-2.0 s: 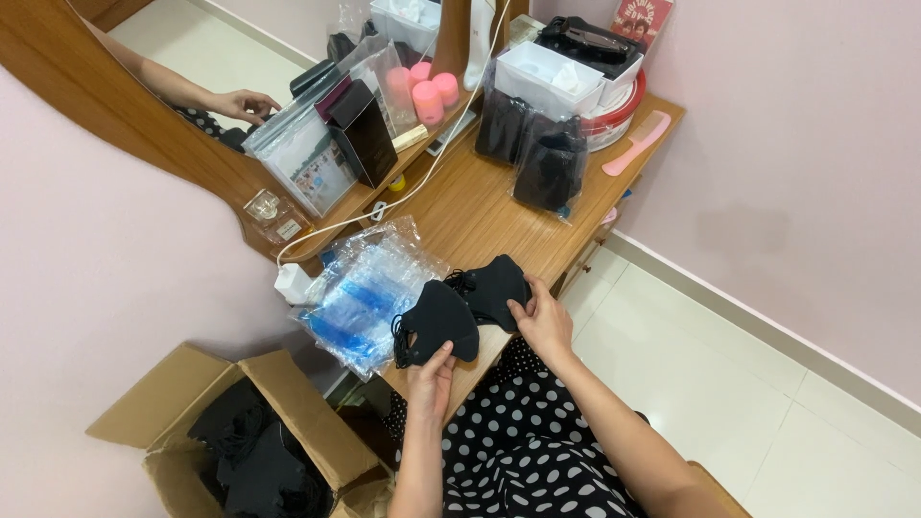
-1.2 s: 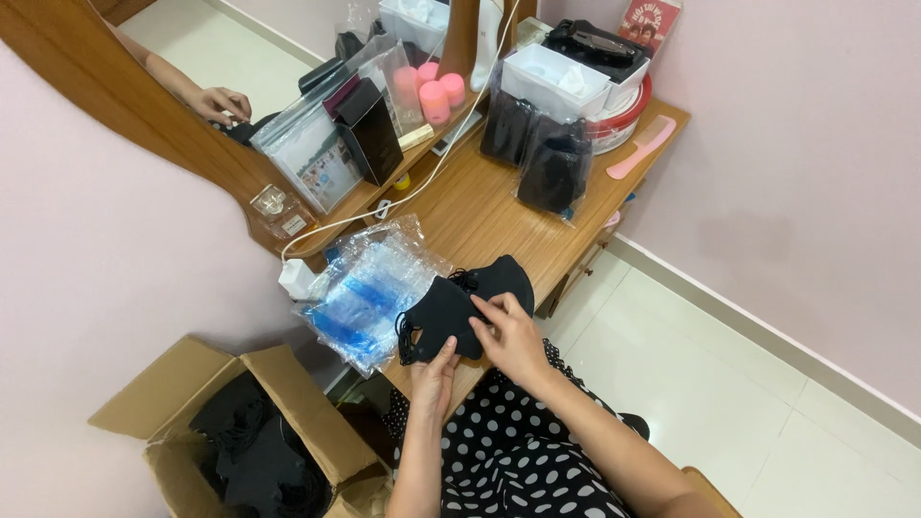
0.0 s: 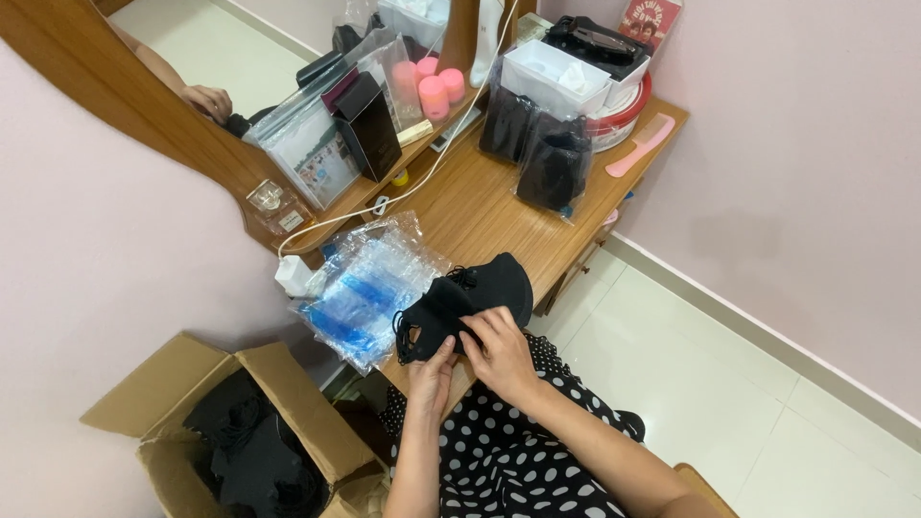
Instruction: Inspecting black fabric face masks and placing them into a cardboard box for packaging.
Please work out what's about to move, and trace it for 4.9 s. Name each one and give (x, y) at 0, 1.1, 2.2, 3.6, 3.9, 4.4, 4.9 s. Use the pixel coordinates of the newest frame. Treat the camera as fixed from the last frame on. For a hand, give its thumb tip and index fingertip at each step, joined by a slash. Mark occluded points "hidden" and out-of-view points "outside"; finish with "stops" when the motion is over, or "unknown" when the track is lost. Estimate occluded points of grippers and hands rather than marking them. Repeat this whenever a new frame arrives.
black face mask: (448, 307) (498, 287) (513, 279) hidden hidden hidden hidden
black face mask: hidden hidden (447, 314) (494, 282) stops
right hand: (462, 333)/(458, 321) (517, 299)/(527, 277) (451, 308)/(442, 278) (512, 290)/(517, 280) (516, 297)/(526, 276) (513, 300)/(519, 279) (507, 292)/(510, 270)

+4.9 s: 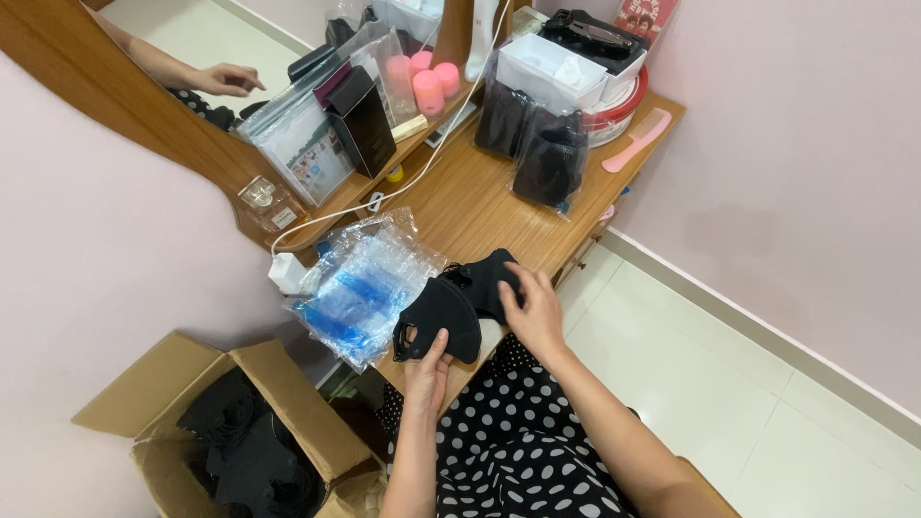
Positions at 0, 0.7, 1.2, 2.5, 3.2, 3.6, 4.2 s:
black face mask: hidden (441, 310) (444, 302) (494, 280) stops
right hand: (502, 286)/(505, 265) (453, 316)/(456, 305) (462, 322)/(463, 312) (510, 291)/(517, 266) (499, 281)/(503, 258) (435, 296)/(428, 273) (460, 324)/(457, 314)

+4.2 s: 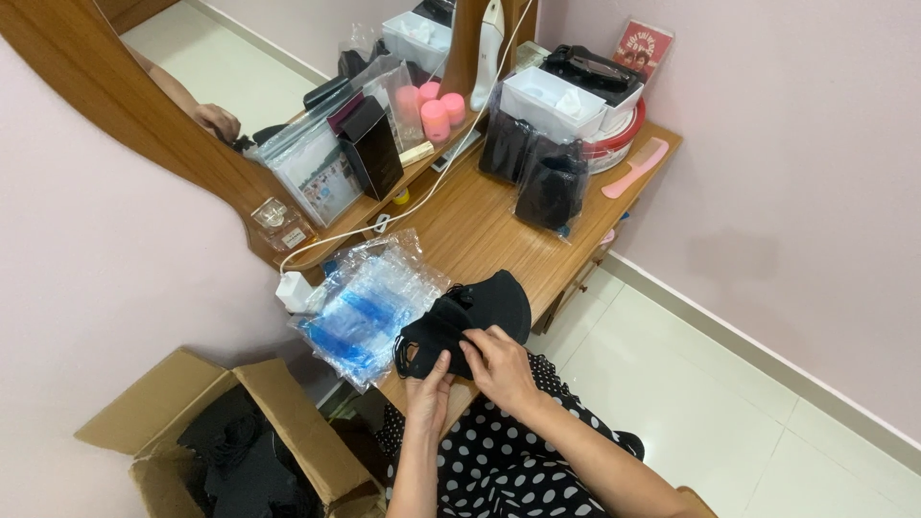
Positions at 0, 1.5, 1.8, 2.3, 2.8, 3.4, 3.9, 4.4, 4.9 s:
black face mask: (448, 322) (491, 303) (492, 304) (506, 295) (506, 295) (506, 295) hidden hidden hidden
black face mask: hidden hidden hidden (447, 330) (447, 322) (448, 331) (494, 292) (501, 302) (497, 304)
right hand: (464, 345)/(462, 335) (509, 312)/(510, 293) (510, 313)/(511, 295) (449, 314)/(448, 294) (443, 339)/(442, 323) (468, 343)/(464, 332) (507, 302)/(514, 290) (513, 312)/(518, 289) (513, 313)/(516, 292)

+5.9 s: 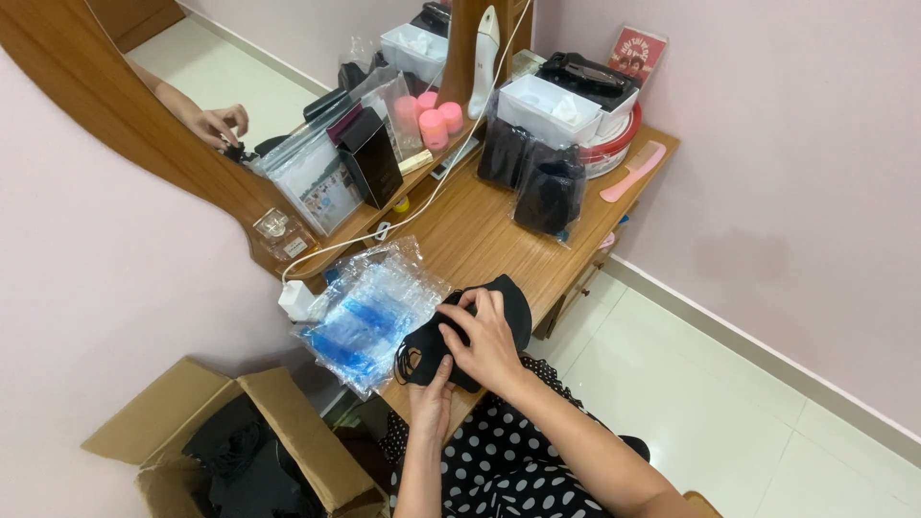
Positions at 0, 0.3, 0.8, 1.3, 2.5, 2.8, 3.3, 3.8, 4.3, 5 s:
black face mask: (437, 335) (442, 336) (443, 333) (489, 305) (494, 303) (494, 303) (494, 303) (494, 303) hidden hidden
black face mask: hidden hidden hidden hidden hidden (437, 339) (446, 335) (438, 337) (477, 305) (490, 309)
left hand: (448, 359)/(438, 339) (444, 358)/(436, 342) (451, 364)/(433, 343) (437, 363)/(418, 342) (444, 360)/(429, 340) (447, 360)/(434, 339) (447, 360)/(437, 343) (450, 364)/(432, 340) (434, 362)/(416, 342) (441, 362)/(424, 343)
right hand: (441, 327)/(438, 309) (457, 351)/(459, 337) (461, 348)/(456, 343) (515, 312)/(519, 298) (494, 312)/(492, 289) (441, 324)/(437, 308) (457, 345)/(464, 334) (466, 352)/(469, 346) (501, 308)/(502, 302) (512, 318)/(520, 293)

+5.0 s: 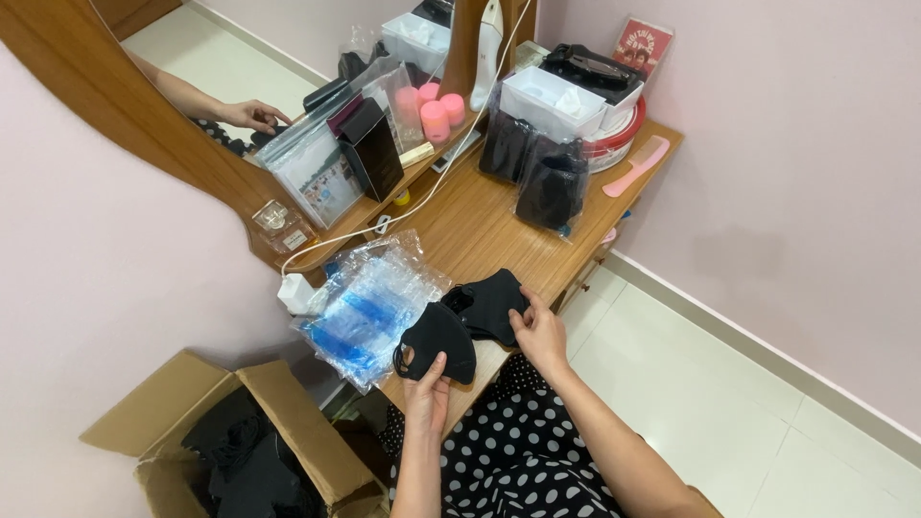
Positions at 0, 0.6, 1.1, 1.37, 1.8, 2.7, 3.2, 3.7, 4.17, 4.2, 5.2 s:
black face mask: hidden hidden (442, 334) (449, 329) (436, 335) (488, 303) (491, 302) (492, 304) (500, 297) stops
right hand: (513, 312)/(521, 287) (497, 308)/(499, 285) (436, 336)/(433, 324) (452, 352)/(452, 336) (456, 345)/(450, 342) (510, 311)/(516, 286) (509, 313)/(515, 284) (509, 311)/(515, 287) (463, 312)/(456, 299) (458, 313)/(451, 298) (461, 347)/(454, 345)

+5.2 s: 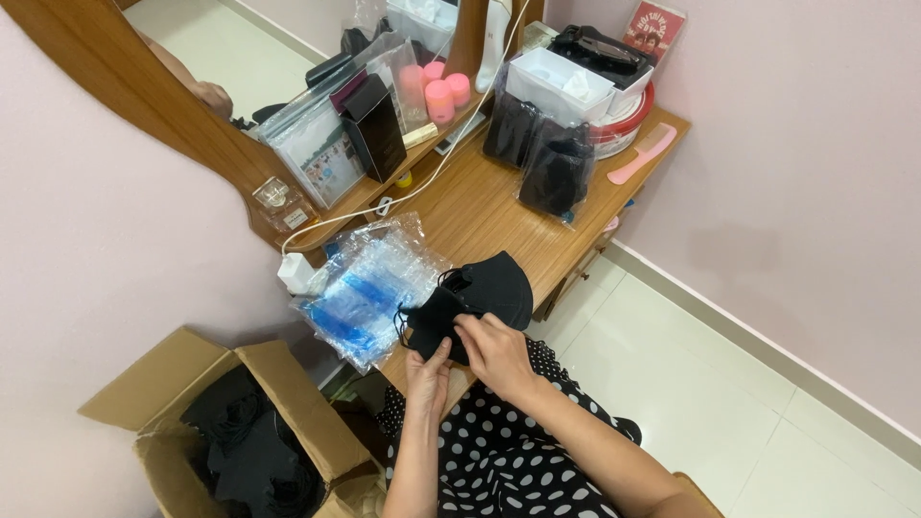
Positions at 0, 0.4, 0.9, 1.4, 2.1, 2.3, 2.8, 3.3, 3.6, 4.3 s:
black face mask: (440, 314) (475, 272) (493, 286) (492, 287) (505, 277) (505, 277) (505, 277) (505, 277) hidden hidden
black face mask: hidden hidden hidden hidden (445, 319) (442, 319) (449, 318) (458, 287) (488, 284) (491, 288)
left hand: (449, 334)/(436, 322) (440, 338)/(423, 327) (440, 338)/(424, 330) (442, 335)/(427, 325) (451, 332)/(441, 322) (452, 333)/(439, 324) (448, 335)/(432, 321) (442, 342)/(418, 322) stops
right hand: (462, 328)/(455, 326) (500, 284)/(499, 277) (513, 295)/(521, 278) (512, 299)/(511, 279) (463, 306)/(458, 290) (447, 311)/(443, 294) (463, 341)/(459, 334) (481, 299)/(479, 291) (510, 296)/(517, 280) (511, 301)/(511, 278)

